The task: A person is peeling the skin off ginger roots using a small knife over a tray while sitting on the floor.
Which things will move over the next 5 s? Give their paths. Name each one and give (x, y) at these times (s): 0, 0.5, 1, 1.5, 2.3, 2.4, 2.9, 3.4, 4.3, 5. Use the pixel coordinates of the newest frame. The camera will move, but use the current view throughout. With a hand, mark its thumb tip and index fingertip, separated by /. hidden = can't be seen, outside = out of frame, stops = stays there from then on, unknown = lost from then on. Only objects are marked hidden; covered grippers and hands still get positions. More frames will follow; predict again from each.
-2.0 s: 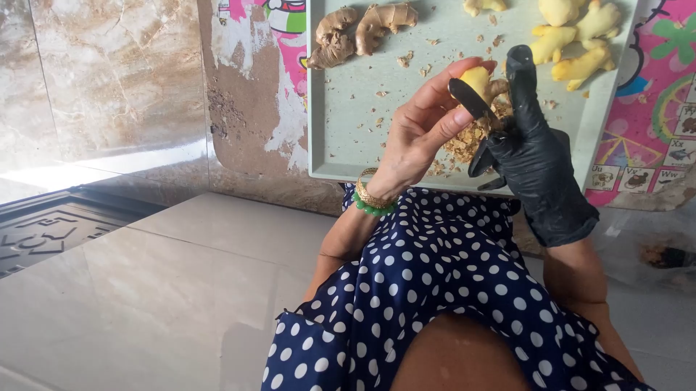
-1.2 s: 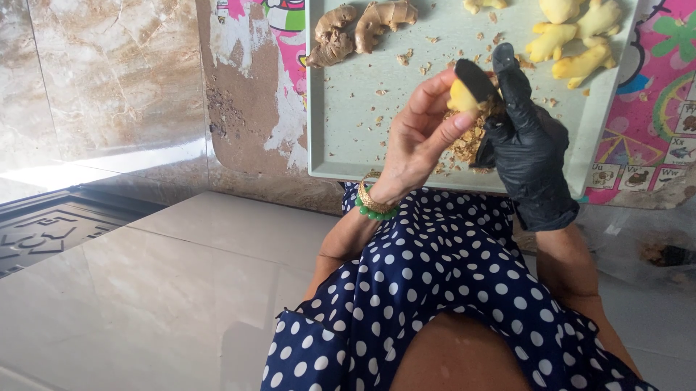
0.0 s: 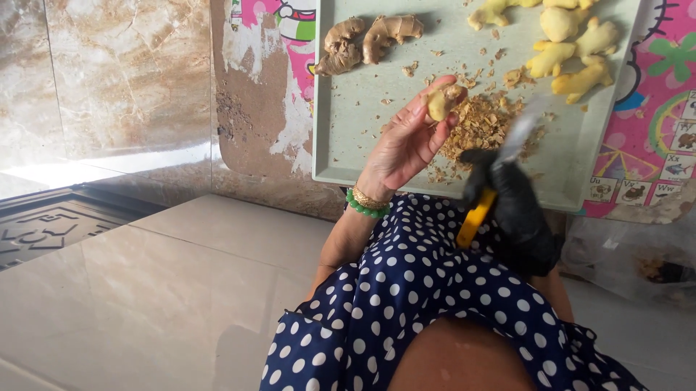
small knobby ginger piece: (444, 101) (463, 112) (467, 112) (472, 110) (474, 108) (473, 108) (467, 114) (472, 104) (474, 107) (472, 113)
small knife with yellow handle: (498, 172) (497, 146) (474, 143) (475, 136) (481, 130) (479, 126) (495, 119) (481, 128) (509, 108) (518, 109)
left hand: (423, 104)/(446, 77) (443, 117)/(467, 86) (444, 131)/(468, 92) (452, 131)/(465, 95) (452, 127)/(466, 92) (450, 127)/(467, 96) (451, 122)/(464, 93) (461, 133)/(466, 88) (460, 124)/(471, 83) (453, 119)/(473, 87)
right hand: (503, 159)/(476, 175) (505, 156)/(498, 119) (473, 150)/(493, 95) (477, 138)/(492, 93) (484, 133)/(488, 89) (488, 123)/(489, 91) (511, 136)/(506, 107) (485, 129)/(498, 87) (510, 121)/(514, 79) (517, 131)/(522, 83)

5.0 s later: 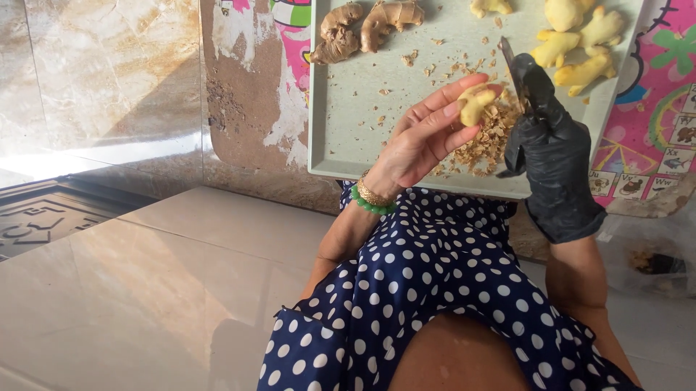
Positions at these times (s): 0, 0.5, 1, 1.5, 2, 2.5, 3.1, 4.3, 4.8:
small knobby ginger piece: (476, 104) (474, 102) (478, 105) (477, 104) (473, 96) (474, 89) (479, 97) (471, 103) (463, 109)
small knife with yellow handle: (523, 100) (476, 130) (506, 113) (495, 126) (478, 129) (484, 114) (485, 126) (487, 119) (487, 108)
left hand: (456, 110)/(477, 77) (452, 113)/(474, 74) (458, 110)/(478, 80) (457, 119)/(476, 81) (449, 117)/(467, 72) (460, 111)/(469, 69) (464, 125)/(476, 88) (474, 124)/(472, 78) (470, 126)/(460, 97)
right hand: (521, 124)/(529, 73) (485, 135)/(501, 82) (507, 128)/(507, 87) (493, 143)/(502, 81) (486, 136)/(484, 105) (491, 134)/(488, 101) (493, 144)/(513, 73) (482, 125)/(503, 73) (494, 116)/(495, 85)

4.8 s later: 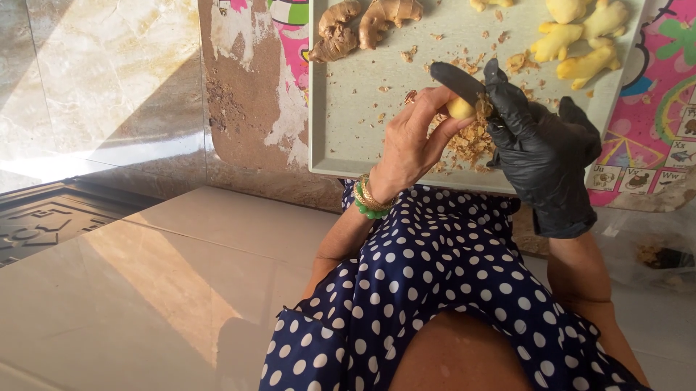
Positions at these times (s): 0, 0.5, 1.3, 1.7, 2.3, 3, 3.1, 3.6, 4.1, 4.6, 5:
small knobby ginger piece: (462, 106) (463, 94) (462, 93) (465, 94) (469, 95) (469, 92) (471, 92) (467, 98) (470, 103) (468, 98) (478, 104)
small knife with yellow handle: (486, 104) (505, 111) (484, 129) (477, 129) (476, 126) (484, 122) (482, 121) (502, 113) (512, 116) (524, 106) (494, 122)
left hand: (469, 123)/(459, 94) (456, 113)/(462, 72) (445, 108)/(459, 73) (451, 115)/(463, 79) (453, 112)/(466, 83) (453, 115)/(462, 87) (458, 119)/(467, 89) (466, 117)/(467, 72) (472, 125)/(468, 81) (458, 111)/(461, 62) (466, 124)/(479, 79)
right hand: (494, 112)/(494, 81) (503, 125)/(507, 80) (479, 135)/(500, 81) (479, 139)/(493, 86) (482, 129)/(484, 98) (490, 138)/(500, 79) (487, 132)/(497, 79) (501, 131)/(514, 74) (505, 121)/(506, 85) (519, 117)/(515, 71) (489, 142)/(505, 74)

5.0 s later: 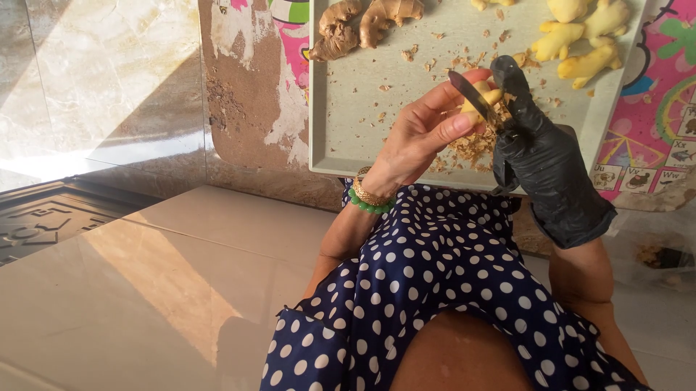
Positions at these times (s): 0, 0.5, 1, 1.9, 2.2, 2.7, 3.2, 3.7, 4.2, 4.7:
small knife with yellow handle: (495, 122) (516, 118) (485, 130) (489, 127) (486, 115) (487, 126) (487, 122) (507, 110) (485, 121) (484, 120)
left hand: (467, 123)/(480, 78) (468, 124)/(478, 73) (460, 131)/(472, 84) (467, 139)/(470, 79) (460, 128)/(470, 87) (465, 137)/(472, 91) (469, 137)/(475, 97) (450, 114)/(470, 83) (464, 119)/(477, 86) (461, 122)/(473, 86)
right hand: (490, 141)/(507, 73) (515, 133)/(515, 76) (492, 153)/(507, 79) (496, 138)/(498, 87) (487, 125)/(485, 103) (495, 144)/(500, 81) (488, 142)/(495, 82) (509, 132)/(507, 99) (495, 141)/(497, 88) (493, 139)/(493, 91)

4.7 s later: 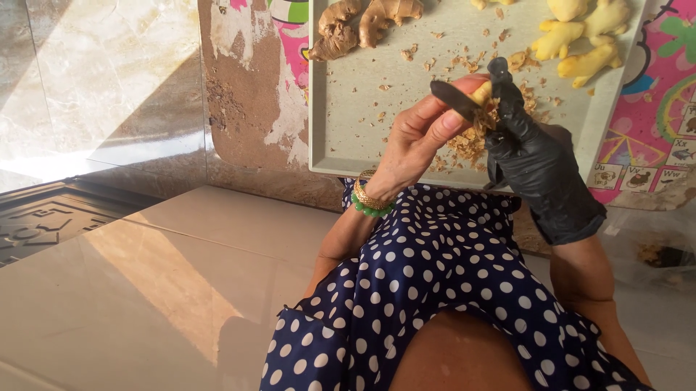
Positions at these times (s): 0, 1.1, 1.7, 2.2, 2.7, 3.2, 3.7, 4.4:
small knobby ginger piece: (480, 95) (478, 89) (477, 86) (466, 99) (474, 108) (477, 113) (469, 110) (470, 104)
small knife with yellow handle: (484, 118) (484, 116) (482, 111) (512, 110) (487, 133) (489, 143) (484, 124) (504, 124)
left hand: (461, 120)/(473, 85) (468, 116)/(477, 73) (465, 112)/(475, 73) (461, 119)/(475, 75) (467, 136)/(478, 86) (468, 141)/(474, 92) (465, 129)/(467, 91) (462, 128)/(466, 87)
right hand: (493, 137)/(493, 89) (496, 138)/(494, 91) (490, 132)/(491, 99) (511, 128)/(516, 82) (494, 150)/(505, 87) (497, 160)/(508, 94) (472, 151)/(494, 121) (505, 137)/(521, 80)

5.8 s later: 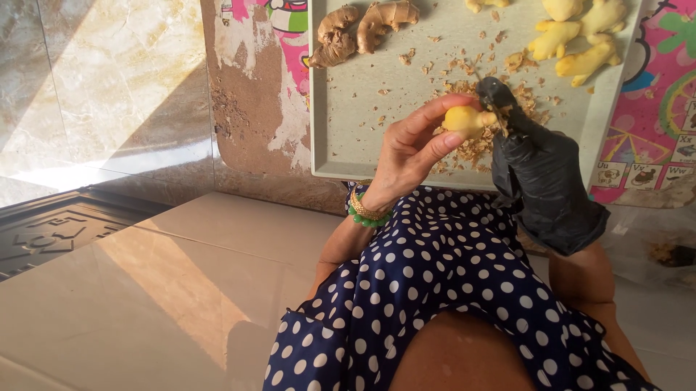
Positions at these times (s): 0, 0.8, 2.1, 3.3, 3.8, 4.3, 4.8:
small knobby ginger piece: (468, 121) (471, 122) (470, 115) (610, 22) (622, 30) stops
small knife with yellow handle: (502, 129) (495, 131) (502, 127) (558, 164) (559, 164) (573, 158) (551, 137)
left hand: (460, 141)/(465, 99) (469, 144)/(467, 114) (462, 138)/(457, 104) (608, 39)/(618, 8) (559, 38)/outside (553, 128)/(574, 87) (500, 85)/(504, 67)
right hand: (497, 139)/(497, 95) (496, 147)/(495, 100) (496, 138)/(499, 80) (542, 174)/(537, 139) (556, 159)/(534, 131) (575, 161)/(549, 141) (560, 124)/(517, 115)

